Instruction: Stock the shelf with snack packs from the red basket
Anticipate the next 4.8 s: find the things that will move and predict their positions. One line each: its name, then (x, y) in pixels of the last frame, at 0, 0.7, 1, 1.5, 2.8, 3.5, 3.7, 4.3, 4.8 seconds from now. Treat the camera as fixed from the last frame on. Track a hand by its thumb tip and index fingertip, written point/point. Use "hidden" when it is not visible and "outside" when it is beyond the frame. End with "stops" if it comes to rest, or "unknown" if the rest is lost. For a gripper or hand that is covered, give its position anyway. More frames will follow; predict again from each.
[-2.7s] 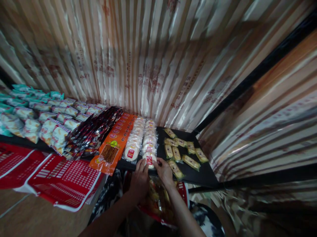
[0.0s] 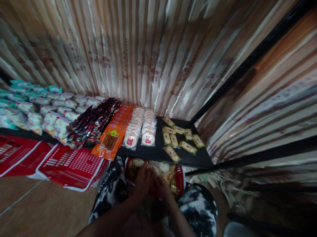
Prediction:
round white rice cracker pack with red label: (150, 170) (151, 165) (151, 154) (149, 145) (147, 140) stops
left hand: (147, 173)/(149, 166) (143, 166)/(145, 162) (143, 159)/(143, 151) (145, 156)/(149, 147) (153, 174)/(158, 173) (155, 176)/(157, 170) (155, 178)/(157, 171) (153, 180)/(154, 170) (150, 174)/(147, 167)
right hand: (153, 176)/(153, 181) (156, 169)/(155, 165) (156, 157)/(155, 153) (153, 148)/(153, 145) (160, 171)/(157, 169) unknown

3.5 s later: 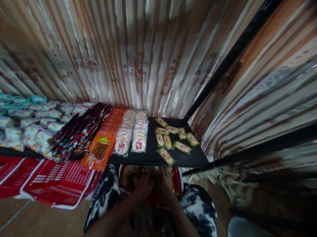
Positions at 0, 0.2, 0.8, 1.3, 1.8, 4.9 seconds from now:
round white rice cracker pack with red label: hidden hidden (150, 181) (148, 179) (143, 162) (139, 145)
left hand: (150, 182)/(153, 174) (151, 183)/(152, 175) (148, 186)/(149, 175) (143, 181)/(141, 173) (135, 174)/(135, 165) unknown

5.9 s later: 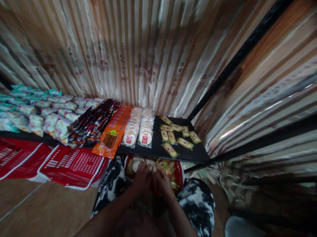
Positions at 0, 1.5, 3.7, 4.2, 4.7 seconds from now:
round white rice cracker pack with red label: (150, 167) (146, 150) (145, 139) stops
round white rice cracker pack with red label: hidden hidden hidden (152, 166) (143, 166)
left hand: (147, 176)/(150, 166) (137, 161)/(136, 153) (148, 170)/(151, 164) (148, 165)/(151, 162) (141, 165)/(141, 162)

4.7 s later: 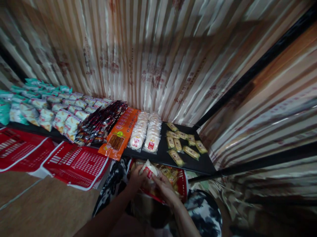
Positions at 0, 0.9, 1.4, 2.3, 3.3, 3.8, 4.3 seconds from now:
round white rice cracker pack with red label: (149, 171) (136, 147) (137, 144) stops
round white rice cracker pack with red label: hidden hidden hidden hidden (147, 175) (153, 175) (152, 185)
left hand: (148, 170)/(146, 168) (135, 155)/(138, 147) (136, 149)/(139, 144) (137, 161)/(142, 155) (144, 181)/(146, 176) unknown
right hand: (153, 174)/(149, 169) (141, 146)/(141, 143) (152, 150)/(151, 146) (154, 166)/(150, 162) (154, 176)/(151, 171) (163, 183)/(162, 175) (162, 187)/(166, 176)

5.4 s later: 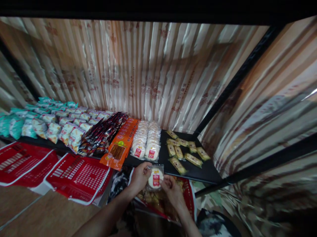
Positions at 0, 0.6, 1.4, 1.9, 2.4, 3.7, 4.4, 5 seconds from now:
round white rice cracker pack with red label: (156, 178) (153, 158) stops
round white rice cracker pack with red label: hidden hidden hidden hidden hidden (151, 190) (147, 187) (146, 171)
left hand: (149, 171)/(151, 166) (144, 165)/(147, 159) (142, 179)/(145, 171) unknown
right hand: (160, 179)/(160, 179) (158, 160)/(159, 162) (151, 177)/(149, 173) unknown

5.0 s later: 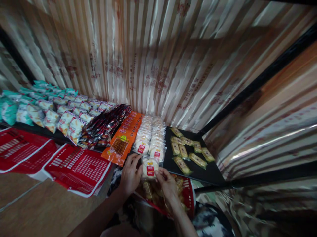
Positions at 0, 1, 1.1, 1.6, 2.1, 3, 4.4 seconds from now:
round white rice cracker pack with red label: (150, 169) (141, 151) (141, 151) (142, 151) (142, 150) (143, 149) (143, 146)
left hand: (139, 165)/(141, 156) (140, 157)/(143, 151) (139, 157)/(143, 151) (140, 158)/(142, 152) (140, 157)/(143, 150) (140, 155)/(143, 149) (150, 159)/(152, 151)
right hand: (156, 171)/(154, 170) (156, 160)/(157, 153) (156, 160)/(157, 153) (155, 157)/(156, 151) (155, 158)/(156, 152) (157, 159)/(156, 153) (160, 165)/(160, 158)

